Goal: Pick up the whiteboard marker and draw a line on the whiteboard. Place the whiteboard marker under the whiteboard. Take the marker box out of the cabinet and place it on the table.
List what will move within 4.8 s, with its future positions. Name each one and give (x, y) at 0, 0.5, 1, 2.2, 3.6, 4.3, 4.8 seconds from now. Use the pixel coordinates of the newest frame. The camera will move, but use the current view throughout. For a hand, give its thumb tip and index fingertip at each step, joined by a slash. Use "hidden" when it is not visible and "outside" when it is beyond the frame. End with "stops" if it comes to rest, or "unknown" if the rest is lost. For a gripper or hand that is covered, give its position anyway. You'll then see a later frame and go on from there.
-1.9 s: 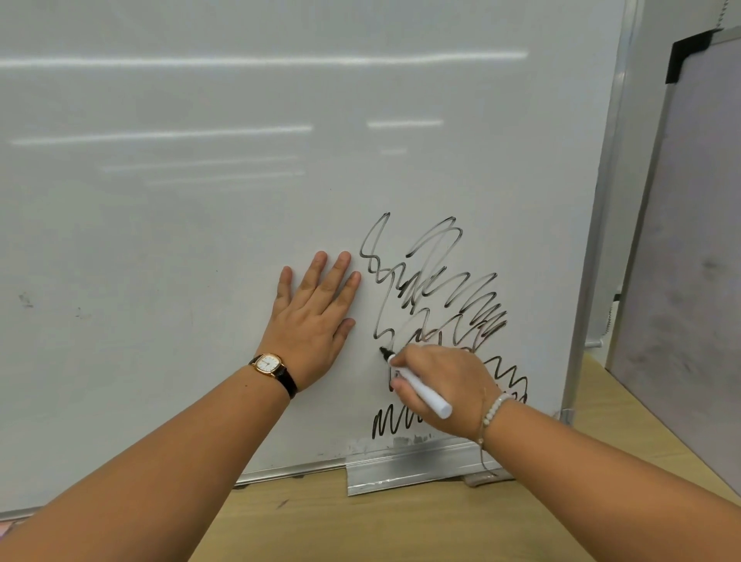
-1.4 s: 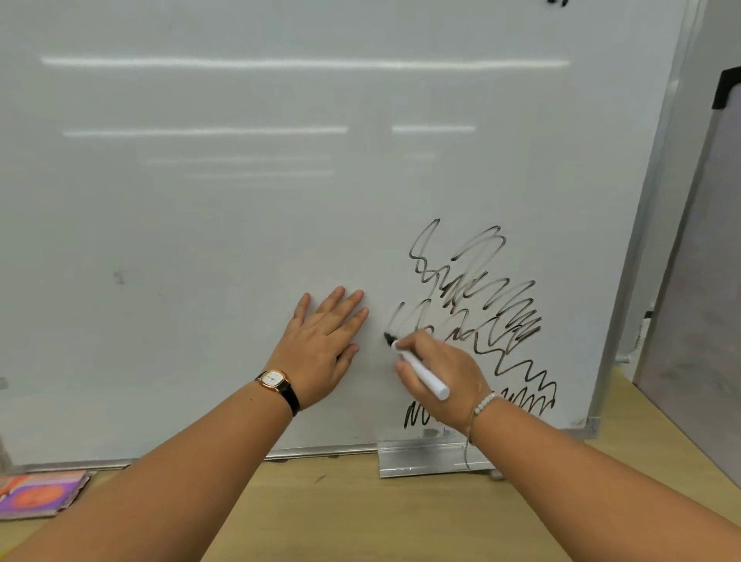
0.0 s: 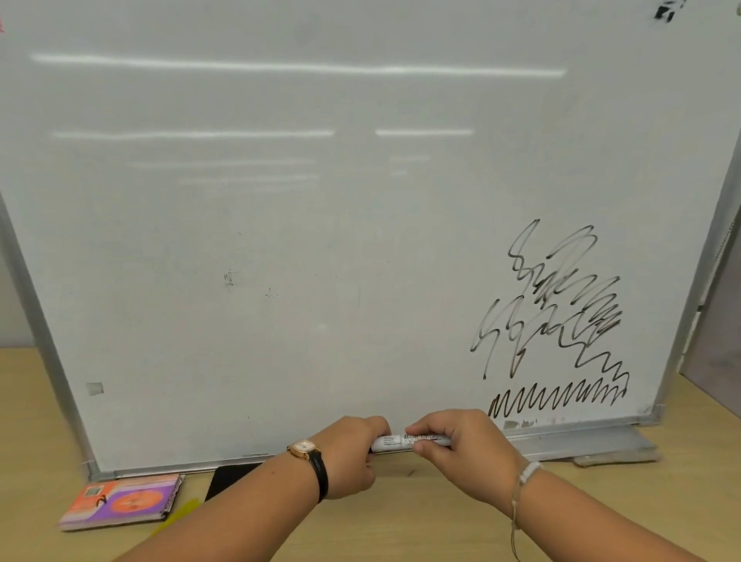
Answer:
white whiteboard marker with black cap: (403, 443) (404, 470) (390, 458) stops
left hand: (370, 456)/(390, 442) (374, 504)/(375, 445) (384, 509)/(380, 455) outside/(467, 547) outside unknown
right hand: (409, 437)/(398, 425) (413, 462)/(409, 455) (417, 497)/(403, 480) outside outside outside outside

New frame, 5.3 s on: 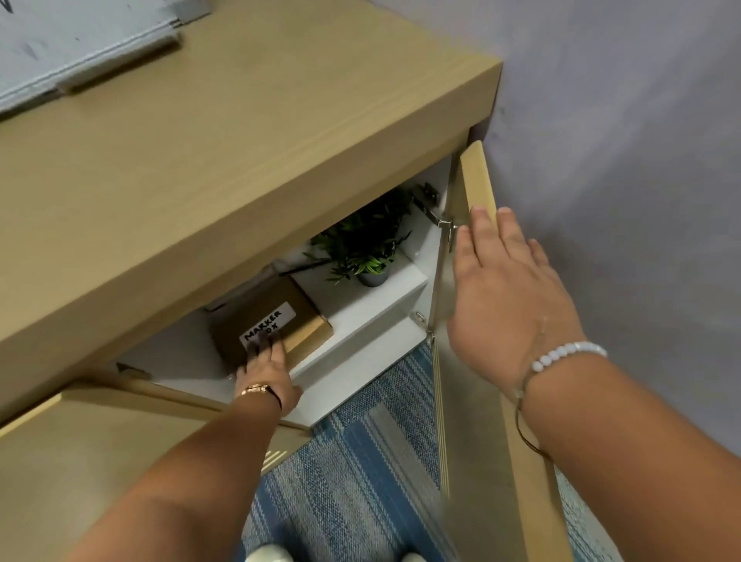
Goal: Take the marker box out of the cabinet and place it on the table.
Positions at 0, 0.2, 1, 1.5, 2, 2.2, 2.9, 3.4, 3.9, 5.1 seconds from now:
wooden cabinet door: (492, 400) (489, 398) (461, 392) (460, 394) (459, 420) (449, 422) (324, 408) (223, 439) (260, 353) (86, 343)
cardboard box labeled MARKER BOX: (270, 328) (283, 333) (286, 335) (295, 339) (294, 374) (269, 412) outside outside outside outside
left hand: (303, 382)/(274, 329) (303, 378)/(279, 337) (289, 345)/(260, 373) (297, 344)/(281, 379) (271, 404)/(277, 416) (220, 463)/(234, 464) outside outside outside outside
right hand: (472, 278)/(461, 207) (465, 279)/(459, 209) (439, 292)/(442, 225) (438, 295)/(442, 227) (452, 278)/(439, 238) (443, 274)/(444, 229) (194, 433)/(254, 424) (105, 479)/(30, 275) (151, 391)/(110, 273) outside

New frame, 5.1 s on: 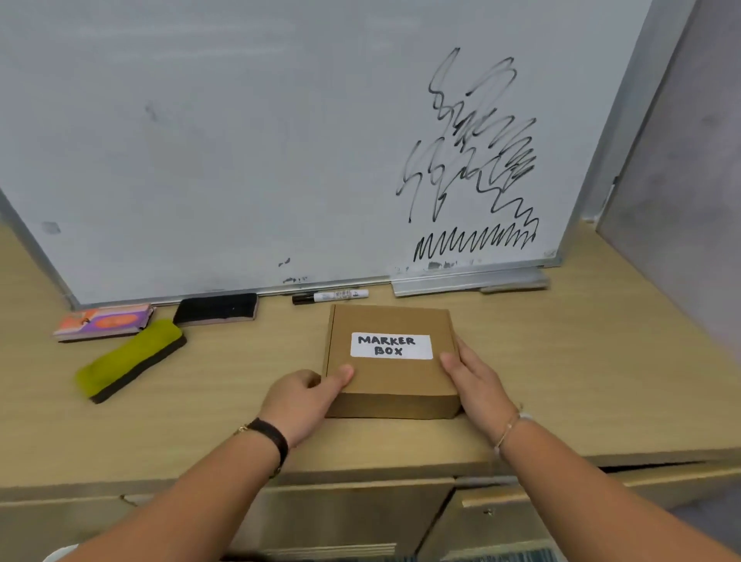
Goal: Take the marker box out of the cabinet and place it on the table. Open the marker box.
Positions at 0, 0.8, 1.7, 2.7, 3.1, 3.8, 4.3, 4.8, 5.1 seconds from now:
white whiteboard marker with black cap: (331, 297) (332, 297) (503, 274) stops
cardboard box labeled MARKER BOX: (391, 357) (366, 348) (366, 348) (353, 338) (353, 333) (345, 314) (346, 322) (337, 301) (329, 305)
left hand: (350, 361)/(334, 387) (313, 294)/(318, 288) (458, 274)/(459, 257) (356, 332)/(361, 289) (326, 328)/(312, 302) (306, 337)/(300, 300) (316, 343)/(300, 300) (286, 359)/(284, 267) (286, 275)/(273, 248)
right hand: (436, 354)/(437, 327) (413, 352)/(413, 325) (518, 264)/(507, 260) (414, 332)/(400, 302) (395, 342)/(405, 330) (384, 313)/(380, 326) (390, 301)/(402, 336) (394, 301)/(398, 304) (403, 265)/(393, 256)

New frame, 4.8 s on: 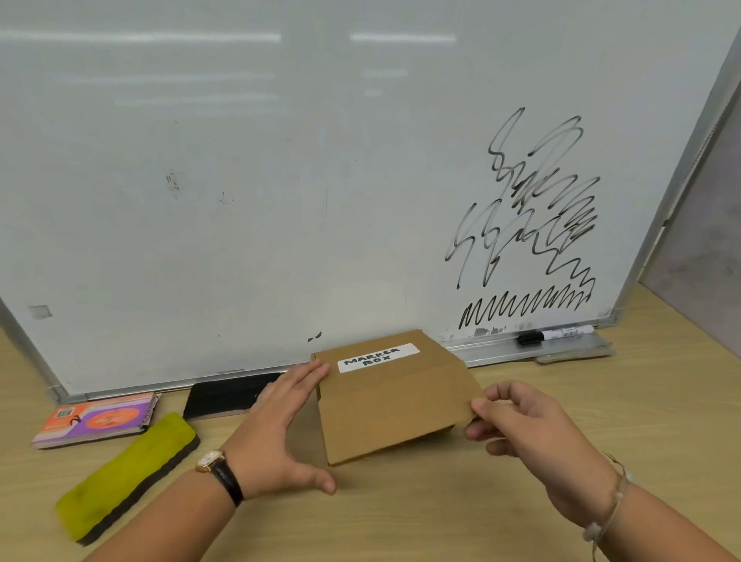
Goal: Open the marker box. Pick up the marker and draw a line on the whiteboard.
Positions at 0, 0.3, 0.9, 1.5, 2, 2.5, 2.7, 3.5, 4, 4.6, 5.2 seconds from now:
cardboard box labeled MARKER BOX: (391, 396) (384, 406) (363, 441) (418, 444) (391, 422) (388, 412) (386, 408) (346, 337) stops
pale lavender marker with black cap: hidden (377, 437) (377, 437) (377, 437) (377, 437) (377, 437) (395, 418) (457, 352) (489, 309) (479, 165) (304, 5)
yellow Artline marker with black cap and blue end: hidden (361, 437) (361, 437) (361, 437) (361, 437) (361, 437) (380, 419) (428, 374) (446, 391) (446, 391) hidden
left hand: (342, 492)/(328, 359) (329, 367)/(315, 337) (252, 358)/(246, 344) (286, 455)/(329, 437) (352, 440)/(312, 385) (352, 425)/(311, 377) (356, 420)/(313, 375) (401, 392)/(414, 334) (407, 341)/(395, 352) (401, 281)/(388, 297) (252, 158)/(250, 103)
right hand: (468, 401)/(471, 403) (478, 357)/(464, 345) (448, 397)/(426, 381) (470, 365)/(443, 356) (432, 342)/(406, 343) (406, 343)/(397, 331) (387, 414)/(382, 382) (407, 384)/(402, 366) (427, 340)/(432, 331) (417, 244)/(407, 261) (330, 99)/(318, 78)

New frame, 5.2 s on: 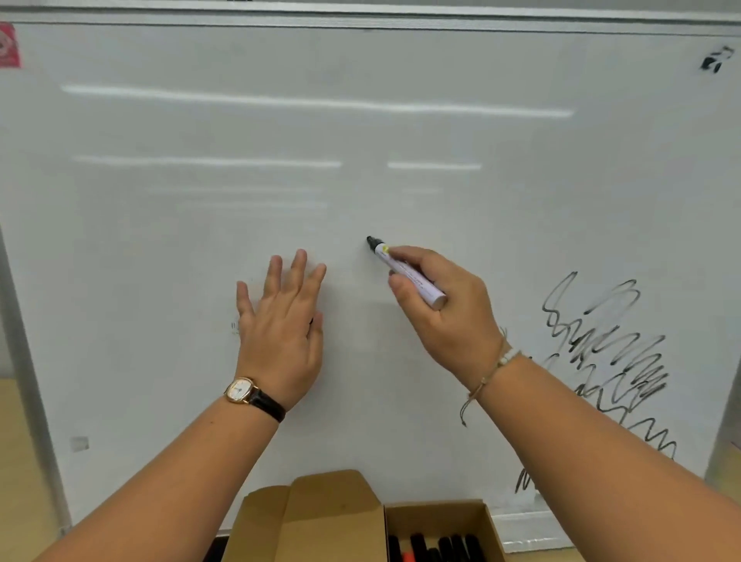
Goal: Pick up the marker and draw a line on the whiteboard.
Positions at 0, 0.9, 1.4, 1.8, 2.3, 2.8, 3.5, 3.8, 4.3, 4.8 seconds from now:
pale lavender marker with black cap: (406, 272) (477, 310) (489, 352) (538, 338) (495, 387) (474, 384) (469, 364) (442, 381) (411, 380) (396, 433)
left hand: (312, 311)/(317, 264) (316, 318)/(317, 268) (316, 321)/(315, 271) (317, 324)/(316, 275) (316, 328)/(314, 278) (315, 333)/(315, 282) (314, 337)/(315, 287) (313, 338)/(316, 289) stops
right hand: (395, 277)/(384, 255) (473, 306)/(458, 292) (485, 338)/(468, 331) (534, 329)/(516, 318) (486, 372)/(469, 368) (466, 373)/(451, 366) (462, 356)/(448, 343) (435, 378)/(424, 360) (404, 381)/(395, 360) (392, 438)/(378, 417)

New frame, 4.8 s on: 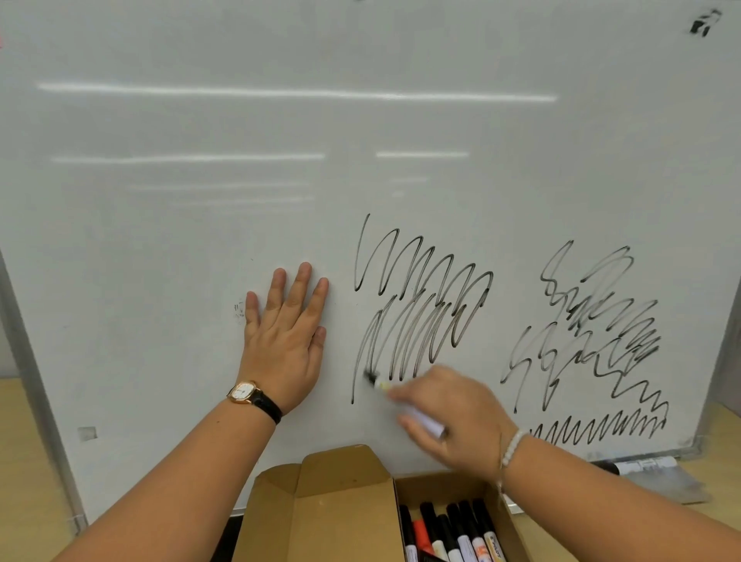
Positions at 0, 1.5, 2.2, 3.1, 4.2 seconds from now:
pale lavender marker with black cap: (405, 403) (477, 385) (492, 390) (522, 404) (458, 503)
left hand: (316, 321)/(317, 272) (316, 324)/(316, 276) (317, 325)/(313, 276) (317, 329)/(316, 279) (450, 507)/(462, 462)
right hand: (401, 408)/(386, 390) (472, 381)/(457, 369) (485, 378)/(471, 374) (513, 389)/(499, 397) (461, 504)/(448, 485)

